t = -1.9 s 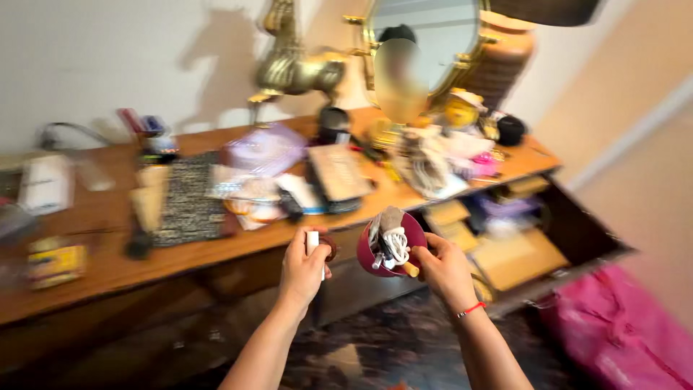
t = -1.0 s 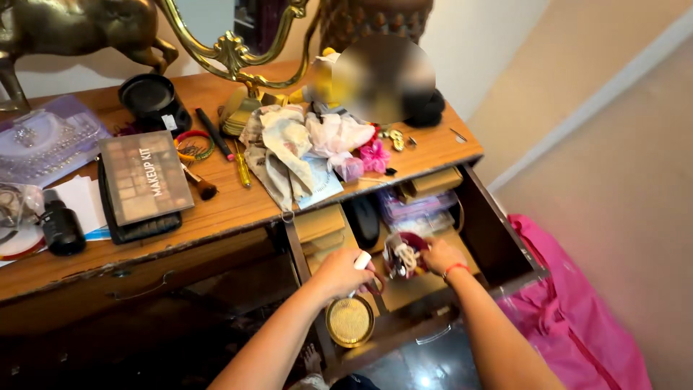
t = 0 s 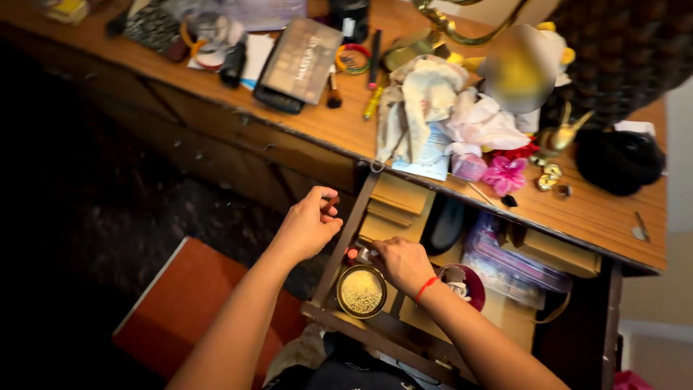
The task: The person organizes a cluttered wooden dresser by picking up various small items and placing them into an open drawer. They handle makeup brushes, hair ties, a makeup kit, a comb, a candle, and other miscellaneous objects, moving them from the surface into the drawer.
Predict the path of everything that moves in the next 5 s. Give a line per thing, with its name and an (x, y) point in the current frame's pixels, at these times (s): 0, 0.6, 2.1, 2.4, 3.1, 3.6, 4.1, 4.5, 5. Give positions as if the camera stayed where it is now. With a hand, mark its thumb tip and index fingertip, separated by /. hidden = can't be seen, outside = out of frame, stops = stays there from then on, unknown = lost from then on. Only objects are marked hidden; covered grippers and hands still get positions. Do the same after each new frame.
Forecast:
maroon plastic cup: (461, 288) (461, 288) (459, 290) (460, 292) (443, 296) stops
folded patterned paper: hidden hidden (476, 270) (483, 270) (469, 259) (448, 238) (463, 265) (445, 264) (443, 261)
white cord: (459, 290) hidden (466, 288) (480, 293) (476, 298) (449, 270) (458, 257) stops
left hand: (338, 222)/(332, 196) (343, 241)/(347, 235) (443, 293)/(434, 271) (465, 298)/(455, 252) (449, 273)/(451, 276) (430, 250)/(435, 248) (454, 276)/(460, 277) (434, 244)/(453, 260) (441, 266)/(444, 255)
right hand: (374, 258)/(378, 251) (377, 262)/(378, 251) (496, 269)/(487, 262) (513, 258)/(491, 254) (501, 265)/(518, 249) (455, 295)/(462, 279) (472, 267)/(474, 255) (460, 277)/(463, 271) (448, 266)/(449, 265)

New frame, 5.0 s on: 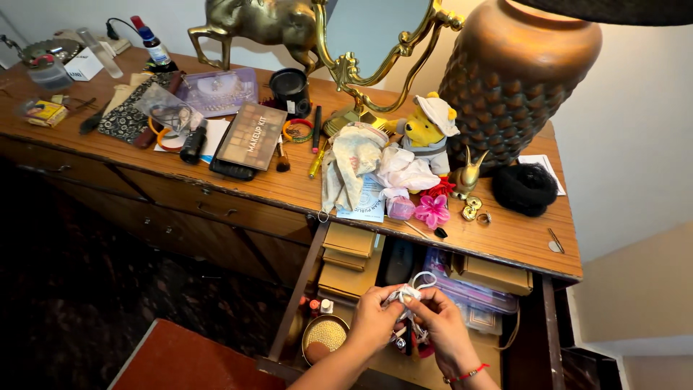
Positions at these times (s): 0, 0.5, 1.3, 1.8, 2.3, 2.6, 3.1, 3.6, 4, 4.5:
maroon plastic cup: (415, 338) (415, 338) (415, 338) (415, 338) (415, 338) (415, 338) (412, 328) (416, 328) (427, 320) (427, 320)
folded patterned paper: (405, 296) (452, 286) (349, 213) (286, 181) (284, 164) stops
white cord: (422, 284) (422, 284) (422, 284) (422, 284) (422, 284) (422, 284) (419, 294) (523, 294) (516, 325) (483, 333)
pink and gold makeup tube: (418, 346) (418, 346) (418, 346) (418, 346) (418, 346) (418, 346) (418, 334) (418, 323) (418, 313) (418, 316)
white makeup pencil: hidden hidden hidden hidden hidden hidden hidden hidden (407, 286) (427, 311)
left hand: (403, 301)/(406, 290) (347, 195)/(323, 189) (314, 188)/(305, 179) (262, 209)/(261, 205) (341, 247)/(347, 248) (374, 343)/(379, 319) (405, 363)/(409, 336) (416, 366)/(414, 351) (420, 290)/(411, 292) (408, 279)/(410, 293)
right hand: (411, 300)/(413, 300) (465, 287)/(468, 283) (355, 213)/(360, 204) (288, 174)/(300, 170) (438, 283)/(443, 286) (439, 348)/(433, 329) (421, 328)/(426, 328) (565, 284)/(562, 306) (493, 322)/(503, 335) (475, 310)/(476, 310)

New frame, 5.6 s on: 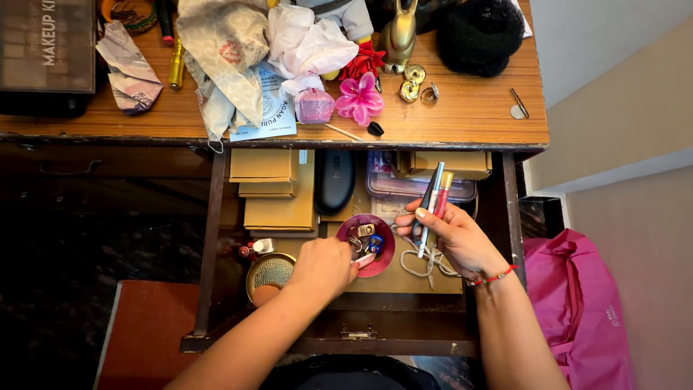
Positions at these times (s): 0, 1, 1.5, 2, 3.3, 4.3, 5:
pink and gold makeup tube: (442, 196) (428, 208) (333, 235) (317, 257) (332, 257) (342, 245) (380, 228)
white makeup pencil: (430, 210) (420, 223) (321, 220) (307, 224) (316, 225) (315, 216) (388, 213)
silver-capped lip gloss: hidden (296, 246) (313, 242) (298, 239) (308, 240) (317, 240) (371, 232)
small blue bottle: (375, 244) (375, 244) hidden hidden (413, 212) (396, 224) (426, 210)
left hand: (358, 263)/(339, 262) (305, 204)/(321, 219) (311, 212)/(337, 206) (315, 218)/(318, 215) (323, 219)/(328, 219) (321, 213)/(326, 213) (395, 232)/(386, 217)
right hand: (423, 211)/(410, 210) (413, 226)/(401, 227) (335, 250)/(334, 225) (365, 255)/(364, 252) (403, 212)/(400, 209) (373, 221)/(372, 206) (421, 194)/(414, 195)

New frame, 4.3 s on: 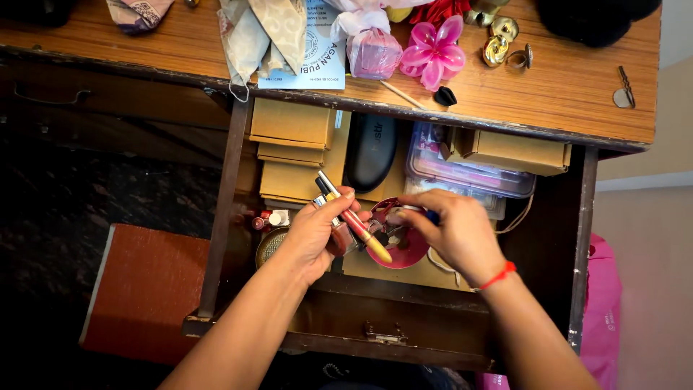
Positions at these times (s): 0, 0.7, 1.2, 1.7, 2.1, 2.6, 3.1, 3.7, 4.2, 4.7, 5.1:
maroon plastic cup: (397, 235) (397, 235) (397, 235) (397, 235) (391, 238) (388, 243) (383, 255) (388, 251) (389, 258) (385, 255) (386, 247)
white cord: (444, 263) (444, 263) (444, 263) (443, 248) (418, 223) (398, 198) (377, 209) (387, 243) (388, 240) stops
pink and gold makeup tube: (365, 234) (412, 221) hidden hidden hidden hidden hidden hidden hidden hidden hidden
white makeup pencil: (338, 197) (422, 205) (412, 194) (412, 194) hidden hidden hidden hidden hidden hidden hidden
silver-capped lip gloss: (334, 222) (398, 221) (401, 238) (403, 255) stops
small blue bottle: (430, 218) (465, 205) (408, 240) (382, 252) stops
left hand: (346, 195)/(350, 194) (428, 228)/(419, 209) (391, 205)/(392, 179) (413, 206)/(419, 173) (365, 248)/(379, 227) (366, 244)/(375, 230) (361, 238)/(367, 216) (359, 237)/(365, 231) (371, 256)/(374, 243) (375, 254)/(374, 239) (379, 248)/(371, 225)
right hand: (406, 213)/(406, 194) (463, 187)/(453, 186) (402, 252)/(412, 230) (439, 269)/(473, 226) (428, 233)/(429, 233) (412, 226)/(422, 216) (392, 218)/(390, 217) (393, 219)/(387, 209) (387, 227)/(375, 215) (394, 224)/(379, 212) (405, 217)/(397, 200)

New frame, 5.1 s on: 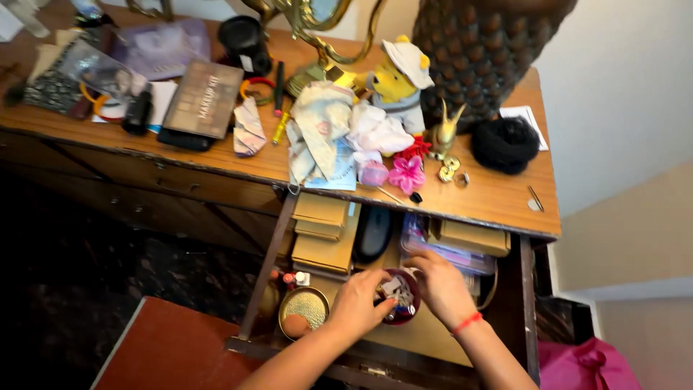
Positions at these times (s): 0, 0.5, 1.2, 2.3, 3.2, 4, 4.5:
white plastic bag with pink item: (377, 141) (377, 141) (373, 147) (372, 126) (312, 127) (400, 252) (402, 287)
left hand: (392, 300)/(385, 281) (386, 266)/(373, 266) (363, 193)/(368, 168) (352, 152)/(357, 117) (324, 189)/(310, 151) (389, 307)/(398, 284) (387, 295)/(387, 264)
right hand: (412, 279)/(406, 265) (421, 236)/(429, 237) (480, 233)/(483, 233) (444, 210)/(447, 209) (417, 197)/(411, 189) (425, 265)/(422, 255) (416, 296)/(409, 283)

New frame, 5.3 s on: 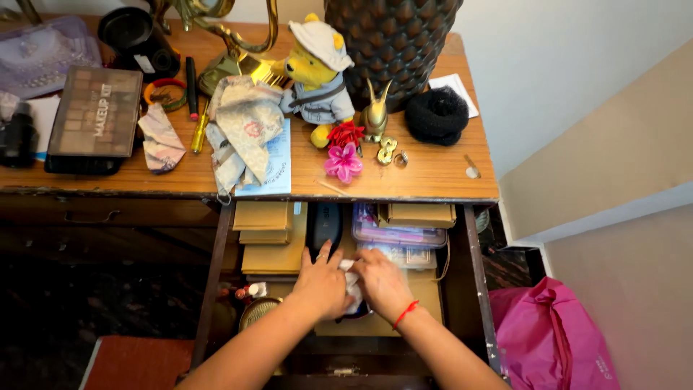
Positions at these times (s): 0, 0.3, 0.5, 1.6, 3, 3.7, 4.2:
maroon plastic cup: (353, 295) (353, 295) (353, 295) (351, 300) (416, 332) stops
pink and gold makeup tube: hidden hidden hidden (323, 311) (400, 356) hidden hidden
white plastic bag with pink item: (351, 286) (344, 298) (344, 292) (353, 291) (422, 330) stops
red rose hair clip: (346, 134) (346, 134) (346, 134) (346, 134) (346, 134) (332, 141) (288, 280)
pink flower hair clip: (343, 163) (343, 163) (343, 163) (343, 163) (343, 163) (323, 226) (308, 274)
left hand: (339, 292)/(335, 274) (329, 293)/(334, 279) (335, 309)/(333, 293) (338, 281)/(332, 272) (362, 261)/(358, 247) (222, 224)/(225, 209) (209, 236)/(216, 225)
right hand: (363, 280)/(352, 271) (353, 301)/(349, 285) (351, 293)/(350, 284) (462, 231)/(464, 230) (400, 238)/(407, 237) (322, 149)/(340, 133) (290, 295)/(296, 275)

